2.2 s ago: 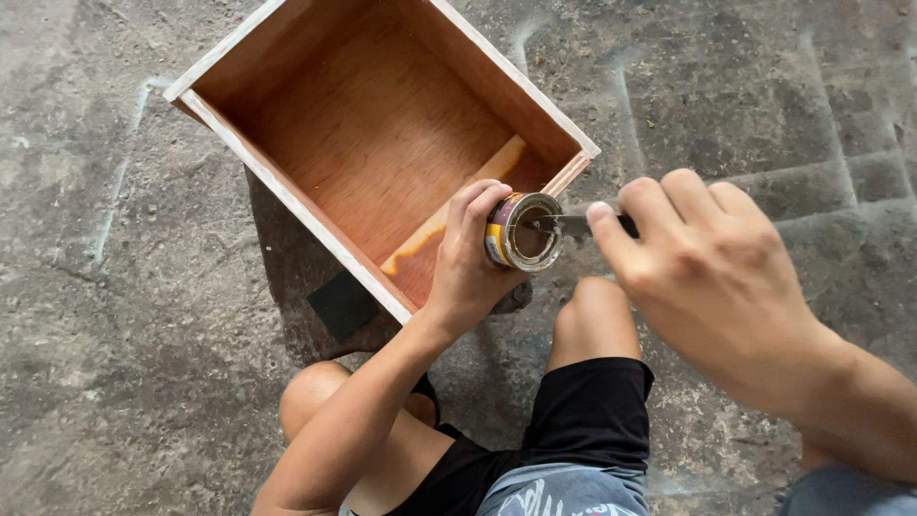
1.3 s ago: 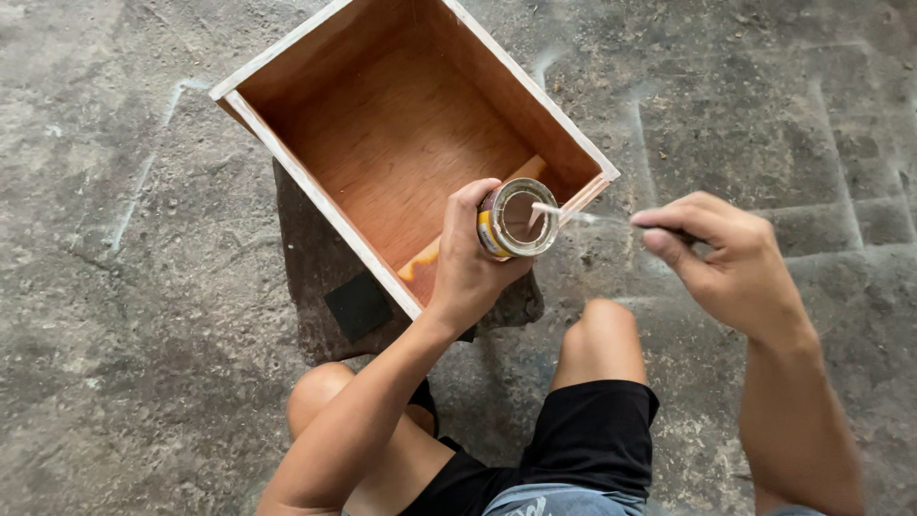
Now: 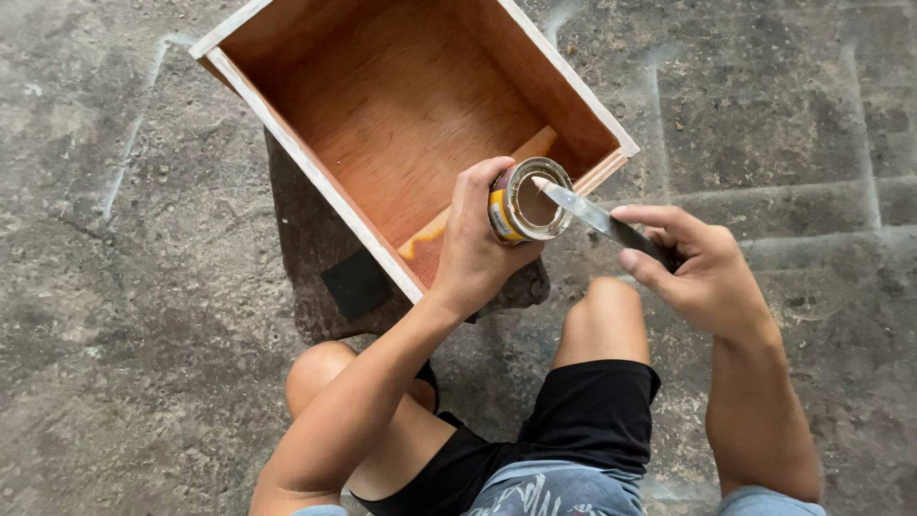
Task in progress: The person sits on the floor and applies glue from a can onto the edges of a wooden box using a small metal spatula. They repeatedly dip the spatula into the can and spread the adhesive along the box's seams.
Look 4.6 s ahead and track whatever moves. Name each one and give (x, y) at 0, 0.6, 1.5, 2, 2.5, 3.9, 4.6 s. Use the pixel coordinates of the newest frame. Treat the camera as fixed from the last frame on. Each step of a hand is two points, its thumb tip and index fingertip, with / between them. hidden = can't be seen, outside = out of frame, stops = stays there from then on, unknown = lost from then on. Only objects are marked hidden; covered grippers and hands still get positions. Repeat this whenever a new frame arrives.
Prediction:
small open tin can with yellow label: (532, 201) (537, 203) (500, 188) stops
small metal spatula knife with black handle: (605, 222) (626, 231) (641, 215) (645, 220) (644, 205) (629, 196) (660, 203)
left hand: (543, 238)/(510, 160) (546, 236)/(514, 162) (514, 217)/(479, 151) stops
right hand: (624, 259)/(618, 212) (648, 257)/(633, 224) (649, 244)/(655, 212) (653, 241)/(657, 216) (659, 228)/(656, 210) (623, 221)/(632, 202) (664, 231)/(668, 209)

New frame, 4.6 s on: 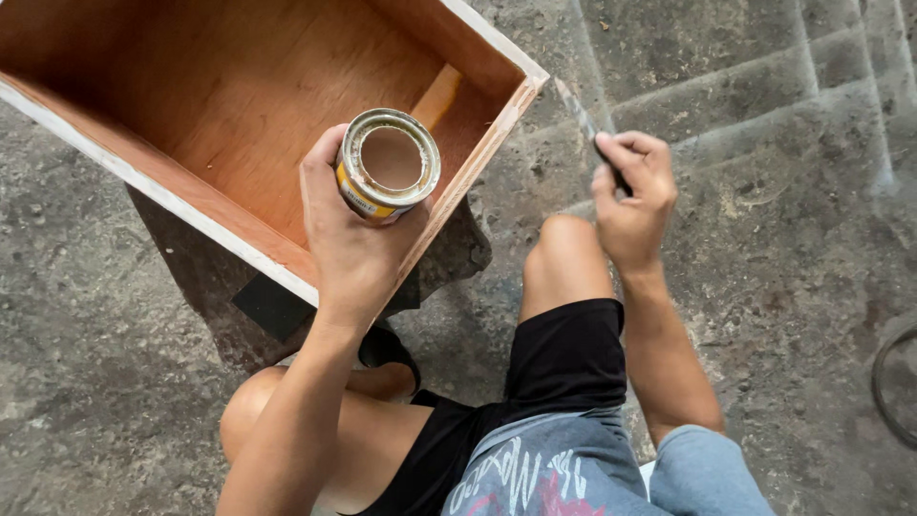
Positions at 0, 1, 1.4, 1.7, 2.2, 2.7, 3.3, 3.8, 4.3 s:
small metal spatula knife with black handle: (593, 136) (537, 143) (566, 166) (583, 111) (559, 131) (571, 118) (574, 126) (569, 121) (555, 130)
right hand: (603, 167)/(602, 142) (535, 156)/(541, 136) (563, 177)/(560, 146) (607, 140)/(593, 111) (574, 153)/(558, 118) (589, 139)/(580, 123) (594, 150)/(579, 134) (592, 144)/(574, 132) (586, 152)/(567, 134)

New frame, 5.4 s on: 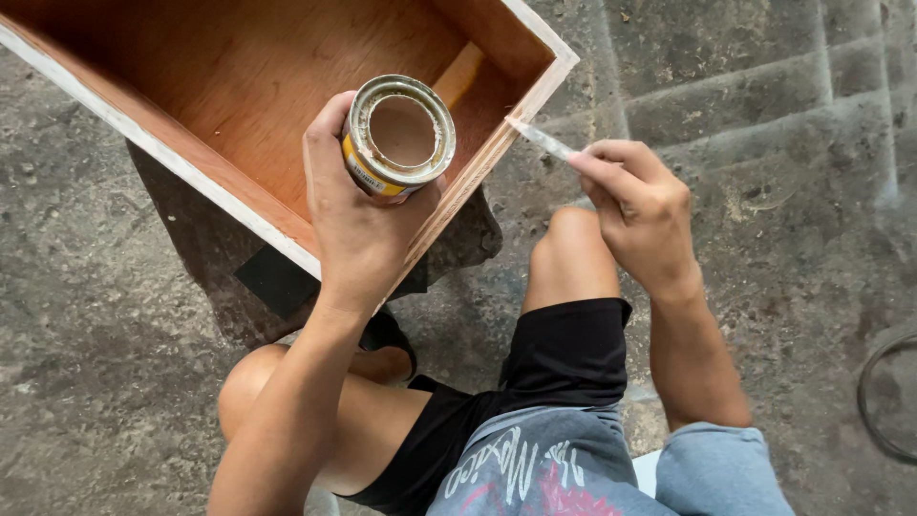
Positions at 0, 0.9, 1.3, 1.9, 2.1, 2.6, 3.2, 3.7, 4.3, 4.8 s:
small metal spatula knife with black handle: (566, 152) (544, 138) (608, 130) (587, 165) (585, 135) (558, 178) (562, 165) (569, 139) (546, 149) (529, 185)
right hand: (592, 159)/(580, 134) (541, 157)/(543, 128) (614, 152)/(613, 119) (578, 183)/(580, 159) (599, 161)/(595, 140) (569, 204)/(563, 181) (575, 194)/(564, 167) (594, 166)/(578, 151) (573, 183)/(556, 156) (553, 199)/(539, 173)

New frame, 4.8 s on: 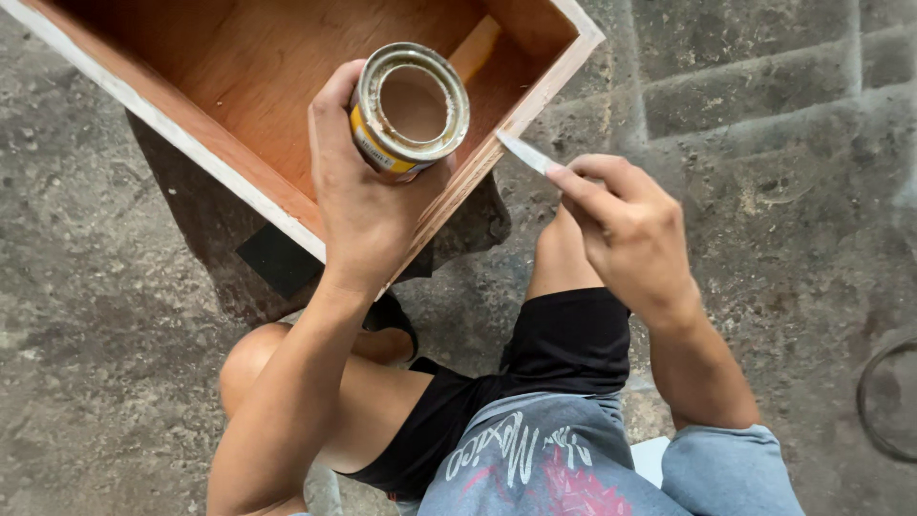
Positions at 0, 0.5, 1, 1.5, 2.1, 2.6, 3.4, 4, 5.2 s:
small open tin can with yellow label: (408, 109) (422, 109) (636, 177) (431, 191) (357, 161) (410, 194) (491, 188) (448, 168) (462, 161)
small metal spatula knife with black handle: (549, 168) (586, 153) (791, 258) (603, 229) (651, 215) (676, 220) (587, 209) (611, 197) (582, 203)
left hand: (447, 152)/(371, 77) (464, 156)/(386, 80) (637, 227)/(627, 122) (495, 229)/(431, 150) (439, 188)/(397, 155) (468, 227)/(418, 163) (505, 217)/(458, 131) (485, 203)/(396, 117) (495, 206)/(414, 112)
right hand: (573, 183)/(561, 156) (602, 195)/(588, 172) (810, 315)/(818, 291) (648, 262)/(625, 248) (677, 257)/(696, 226) (698, 249)/(737, 224) (663, 251)/(631, 198) (634, 218)/(632, 176) (588, 249)/(590, 181)

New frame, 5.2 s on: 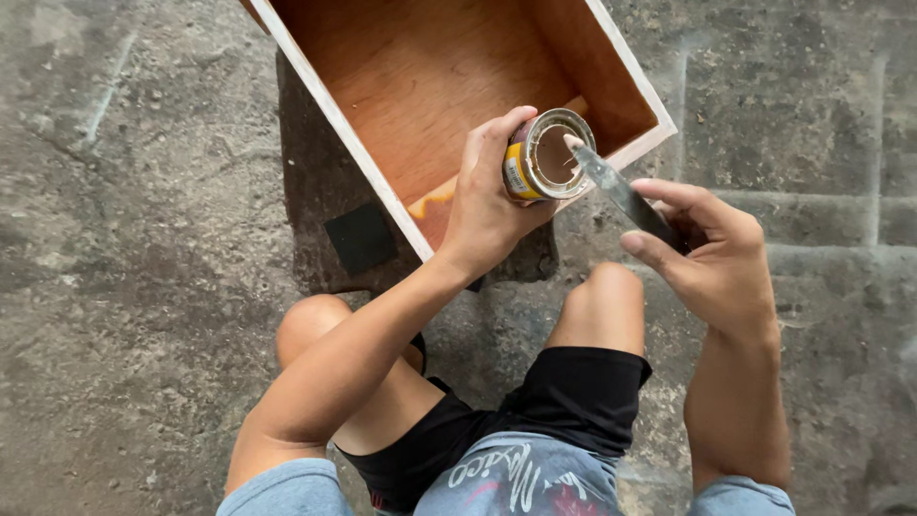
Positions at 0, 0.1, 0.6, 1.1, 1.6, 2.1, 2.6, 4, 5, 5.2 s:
small open tin can with yellow label: (549, 155) (552, 157) (527, 142) (516, 132) (515, 134) (513, 132) (511, 128) (506, 128) stops
small metal spatula knife with black handle: (630, 202) (621, 198) (638, 220) (629, 229) (647, 231) (628, 220) (624, 209) (625, 218) (621, 210) (599, 220)
left hand: (560, 198)/(529, 109) (559, 200)/(531, 111) (537, 185)/(507, 103) (530, 176)/(494, 102) (528, 175)/(490, 100) (528, 176)/(489, 98) (528, 172)/(488, 97) (516, 167)/(484, 96) (519, 163)/(478, 99) (519, 165)/(474, 103)
right hand: (627, 239)/(639, 187) (628, 234)/(634, 190) (644, 248)/(647, 220) (626, 258)/(628, 235) (647, 250)/(644, 224) (631, 251)/(629, 223) (636, 242)/(631, 216) (630, 250)/(630, 227) (625, 235)/(620, 214) (609, 246)/(603, 227)

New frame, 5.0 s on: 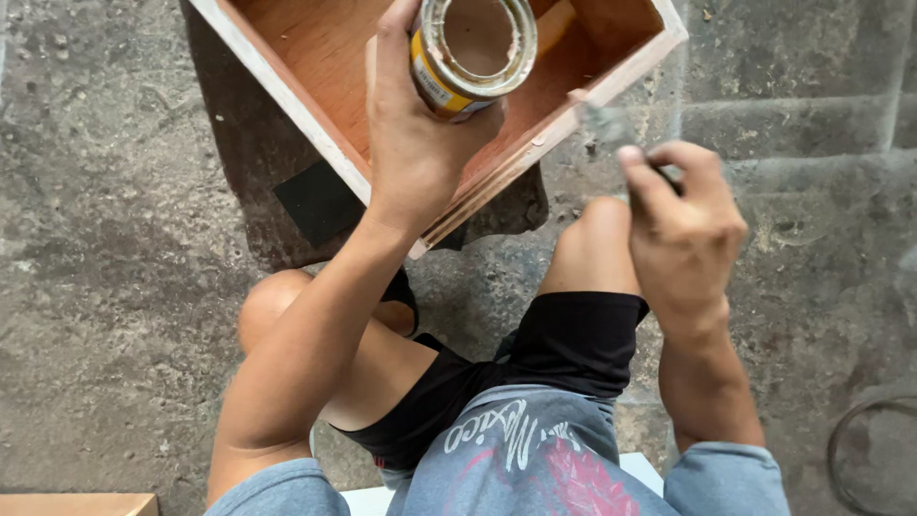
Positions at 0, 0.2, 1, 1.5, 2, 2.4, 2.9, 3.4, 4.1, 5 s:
small open tin can with yellow label: (471, 52) (469, 53) (472, 54) (471, 54) (461, 53) (463, 55) (459, 52) (458, 50) (452, 52) (528, 67)
small metal spatula knife with black handle: (626, 148) (598, 163) (569, 198) (624, 151) (555, 231) (547, 228) (551, 219) (542, 232) (536, 222) (670, 93)
left hand: (495, 96)/(429, 9) (495, 98)/(426, 15) (498, 98)/(435, 19) (495, 96)/(431, 19) (491, 95)/(426, 16) (491, 93)/(432, 23) (488, 94)/(424, 17) (486, 91)/(422, 17) (488, 88)/(430, 33) (544, 111)/outside
right hand: (629, 179)/(624, 154) (610, 195)/(604, 173) (593, 219)/(585, 192) (631, 190)/(622, 166) (566, 246)/(561, 223) (568, 246)/(556, 218) (561, 245)/(557, 215) (554, 257)/(549, 232) (562, 259)/(544, 225) (691, 124)/(698, 81)

